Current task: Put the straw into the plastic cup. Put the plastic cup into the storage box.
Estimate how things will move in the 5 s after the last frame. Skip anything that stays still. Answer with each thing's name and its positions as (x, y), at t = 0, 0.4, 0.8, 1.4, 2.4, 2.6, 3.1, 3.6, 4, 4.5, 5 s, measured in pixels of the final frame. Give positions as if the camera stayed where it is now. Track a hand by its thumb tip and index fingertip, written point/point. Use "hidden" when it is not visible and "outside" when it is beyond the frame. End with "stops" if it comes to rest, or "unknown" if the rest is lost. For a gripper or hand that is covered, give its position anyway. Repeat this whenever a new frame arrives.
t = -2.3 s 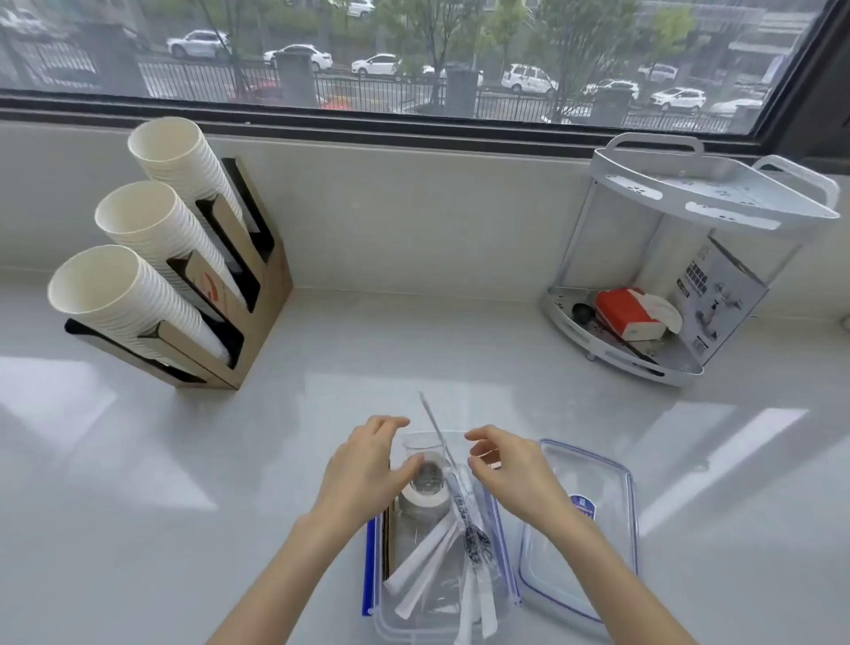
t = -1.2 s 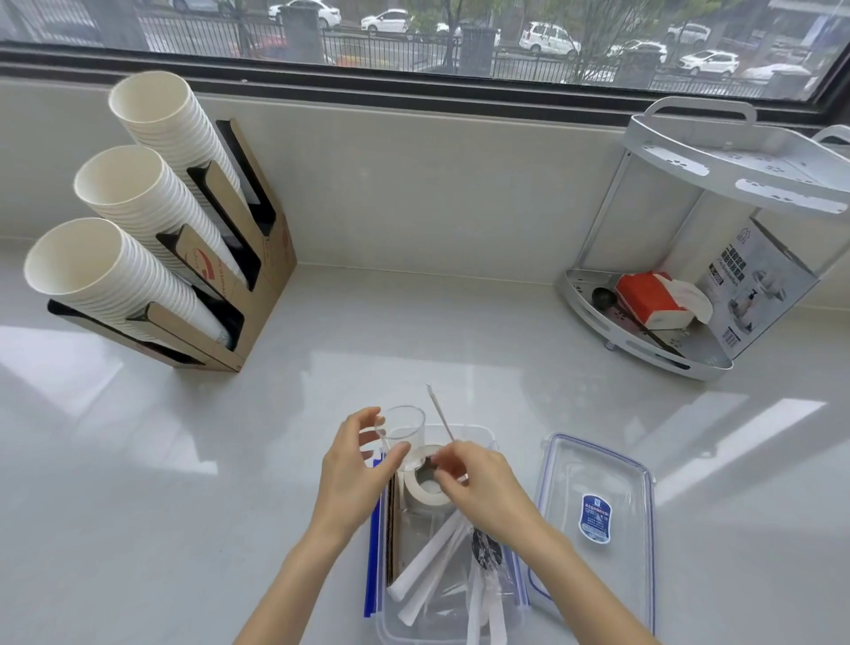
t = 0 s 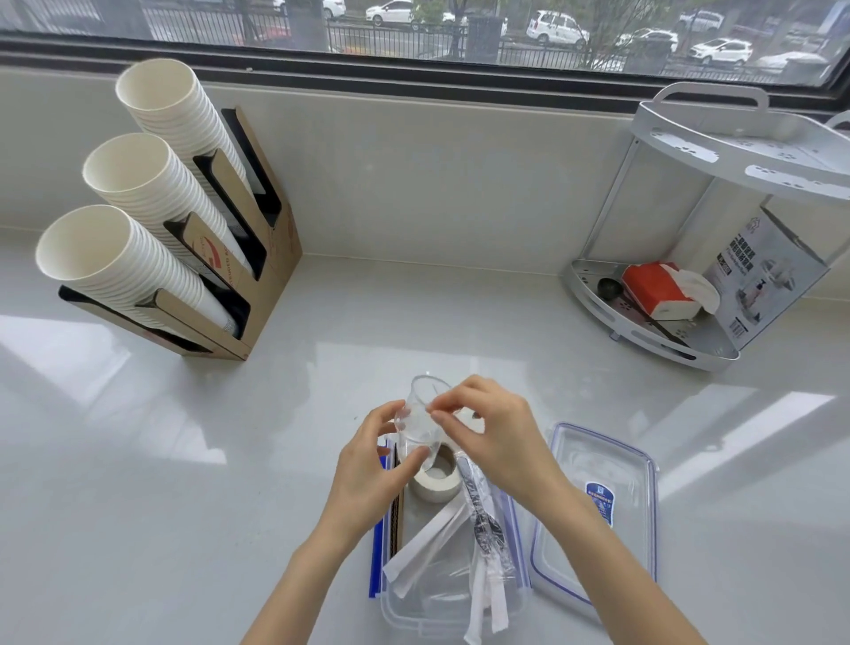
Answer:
clear plastic cup: (416, 435) (409, 431) (412, 443) (401, 436) (430, 443) (411, 432) (406, 434) (404, 436) (389, 426) stops
clear plastic cup: (445, 588) (445, 588) (444, 584) (450, 470) (433, 431) hidden hidden hidden hidden hidden hidden
bunch of paper-wrapped straws: (436, 536) (436, 536) (436, 536) (436, 536) (436, 536) (436, 536) (436, 536) (444, 549) (451, 498) (519, 378) (448, 394)
left hand: (426, 443)/(409, 397) (415, 443)/(390, 390) (420, 455)/(394, 405) (410, 447)/(384, 398) (446, 453)/(427, 413) (419, 443)/(399, 401) (413, 444)/(389, 401) (411, 443)/(387, 399) (397, 432)/(372, 393) stops
right hand: (430, 412)/(425, 411) (442, 471)/(437, 465) (453, 594)/(438, 542) (453, 466)/(461, 430) (435, 416)/(422, 384) (460, 431)/(443, 406) (460, 562)/(403, 490) (443, 537)/(430, 526) (442, 491)/(448, 494) (510, 356)/(489, 377) (440, 415)/(455, 418)

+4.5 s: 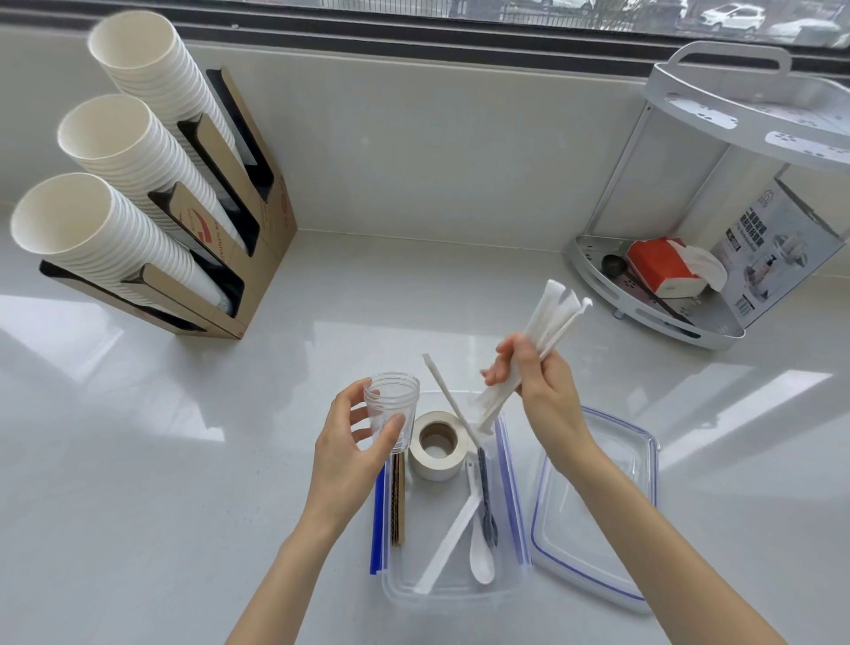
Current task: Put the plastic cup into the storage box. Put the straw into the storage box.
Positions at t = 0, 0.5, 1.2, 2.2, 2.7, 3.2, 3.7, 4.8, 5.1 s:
clear plastic cup: (392, 408) (390, 409) (394, 416) (370, 416) (386, 427) (444, 501) (434, 552) stops
bunch of paper-wrapped straws: (529, 356) (450, 372) (475, 357) (481, 510) (490, 434) (515, 435) (501, 437) (510, 446) (513, 441)
single paper-wrapped straw: (449, 543) (449, 543) (449, 543) (426, 549) hidden hidden hidden hidden hidden
left hand: (400, 413)/(374, 373) (400, 412)/(372, 374) (403, 416)/(377, 378) (376, 413)/(352, 382) (396, 422)/(381, 386) (457, 515)/(450, 474) (440, 506)/(431, 495) (401, 461)/(401, 467) (426, 468)/(423, 456)
right hand: (515, 335)/(493, 356) (441, 394)/(456, 398) (470, 357)/(461, 372) (454, 512)/(445, 495) (475, 407)/(467, 423) (491, 399)/(482, 410) (477, 413)/(469, 424) (485, 414)/(477, 422) (487, 407)/(478, 411)

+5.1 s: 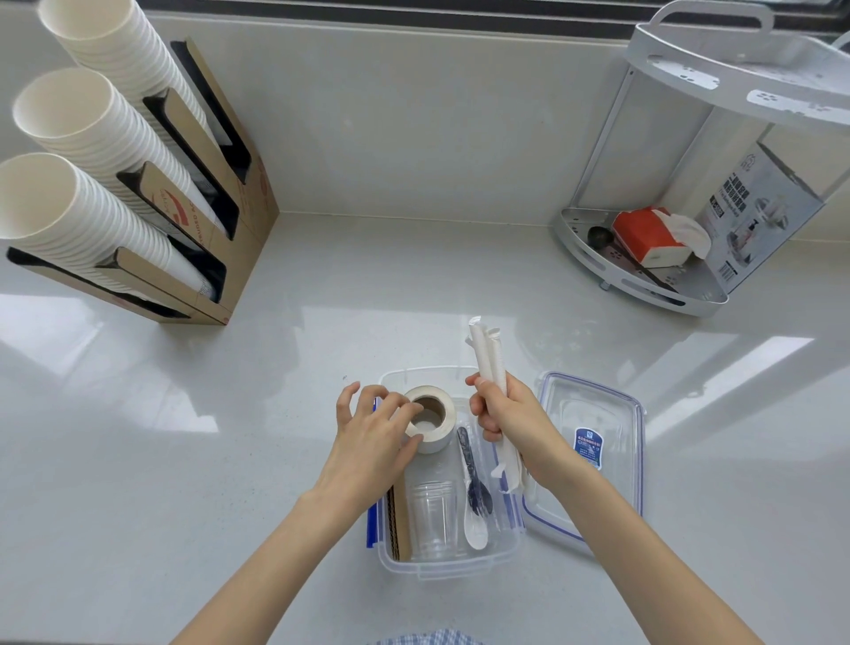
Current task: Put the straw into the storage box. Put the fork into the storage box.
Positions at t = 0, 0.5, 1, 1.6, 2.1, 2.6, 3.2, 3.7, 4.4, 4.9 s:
bunch of paper-wrapped straws: (495, 402) (496, 412) (496, 411) (511, 415) (504, 424) (479, 458) (472, 478) (475, 473) (481, 458) (481, 458)
wrapped black fork and white spoon: (475, 487) (475, 487) (475, 487) (481, 504) (455, 474) (408, 428) (400, 437) (404, 436) (443, 438) (476, 458)
left hand: (417, 442)/(414, 430) (414, 438)/(415, 438) (441, 416)/(441, 410) (472, 462)/(463, 445) (461, 449)/(448, 445) (409, 401)/(412, 389) (406, 411)/(409, 399) (411, 411)/(413, 397) (464, 420)/(468, 403) (449, 441)/(452, 425)
right hand: (475, 379)/(466, 383) (475, 392)/(468, 397) (478, 392)/(469, 395) (495, 399)/(482, 401) (488, 395)/(482, 405) (475, 448)/(481, 395) (467, 458)/(452, 438) (478, 472)/(457, 457) (443, 414)/(438, 416) (468, 427)/(478, 436)

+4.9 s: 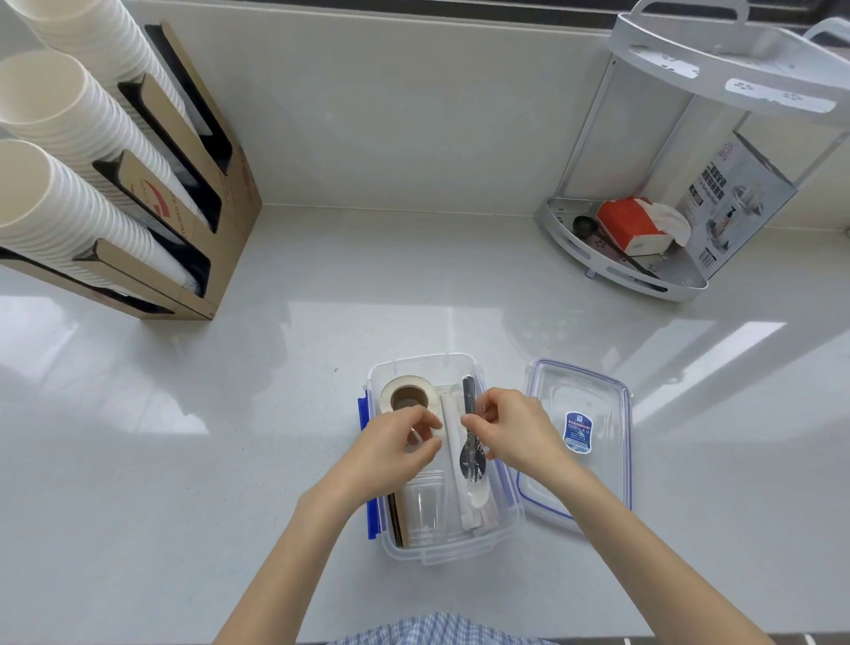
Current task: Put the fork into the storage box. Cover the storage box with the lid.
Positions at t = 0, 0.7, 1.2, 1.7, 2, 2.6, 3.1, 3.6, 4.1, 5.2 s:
wrapped black fork and white spoon: (473, 443) (452, 477) (460, 449) stops
clear lid with blue label: (576, 438) (576, 438) (576, 438) (576, 438) (576, 438) (581, 441) (622, 406) (502, 404) (460, 426) (448, 402)
left hand: (445, 427)/(447, 412) (431, 458)/(432, 447) (441, 441)/(444, 432) (484, 376)/(485, 365) (573, 406)/(559, 384) (562, 434)/(540, 411) (583, 391)/(564, 360) (458, 405)/(441, 373) (412, 435)/(393, 401) (400, 402)/(373, 379)
right hand: (463, 413)/(474, 421) (465, 458)/(464, 446) (473, 427)/(464, 408) (576, 399)/(564, 385) (622, 432)/(631, 419) (628, 452)/(630, 463) (676, 411)/(680, 400) (558, 391)/(562, 375) (511, 411)/(512, 393) (490, 397)/(508, 393)

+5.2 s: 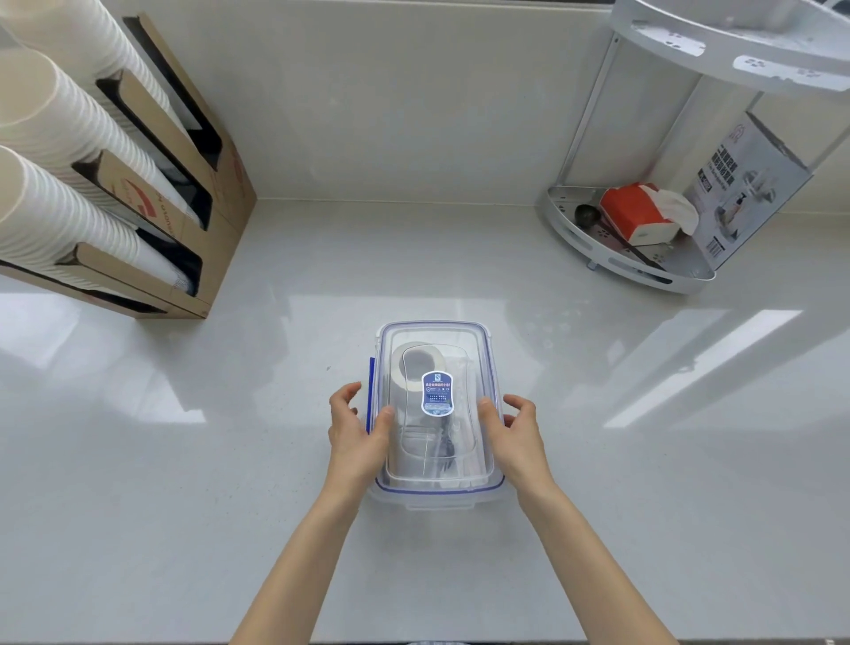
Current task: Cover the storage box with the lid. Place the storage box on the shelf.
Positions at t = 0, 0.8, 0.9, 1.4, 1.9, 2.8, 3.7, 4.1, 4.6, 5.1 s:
clear lid with blue label: (437, 403) (437, 402) (437, 402) (436, 403) (437, 403) (545, 291) outside outside outside outside
clear storage box with blue latches: (436, 423) (436, 423) (436, 423) (436, 423) (436, 421) (541, 314) (786, 23) outside outside outside
left hand: (388, 404)/(361, 380) (388, 400)/(360, 395) (388, 401)/(357, 392) (384, 405)/(376, 393) (390, 402)/(373, 388) (481, 295)/(477, 299) outside outside outside outside
right hand: (480, 397)/(500, 392) (488, 394)/(494, 394) (488, 393)/(495, 393) (488, 393)/(494, 394) (484, 396)/(495, 387) (608, 289)/(608, 275) outside outside outside outside

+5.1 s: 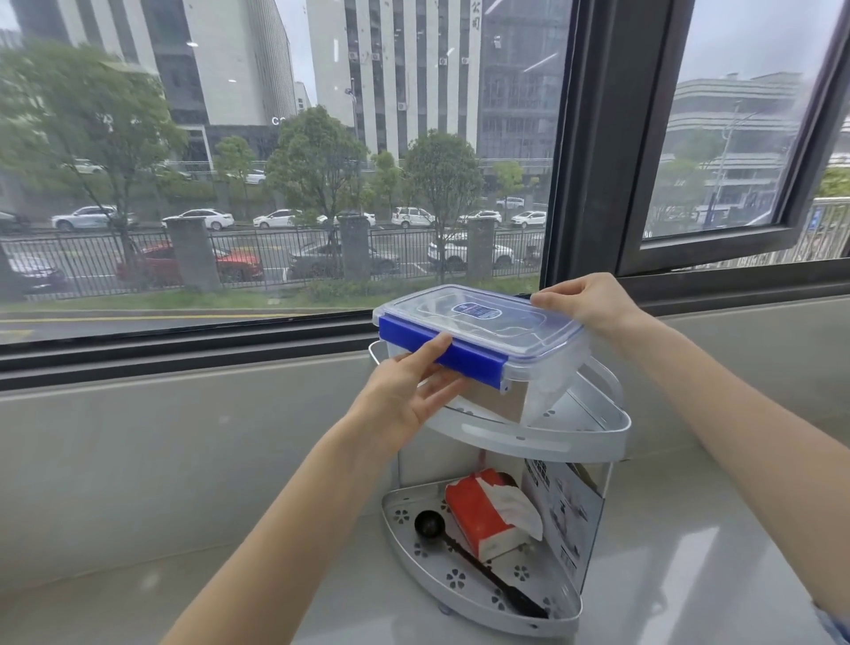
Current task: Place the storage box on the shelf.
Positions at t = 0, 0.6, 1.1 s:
clear lid with blue label: (478, 319) (483, 327) (482, 341)
left hand: (452, 338)/(450, 344) (466, 352)/(462, 353) (453, 369)/(453, 371)
right hand: (528, 295)/(529, 297) (526, 302)/(529, 303) (525, 314)/(523, 320)

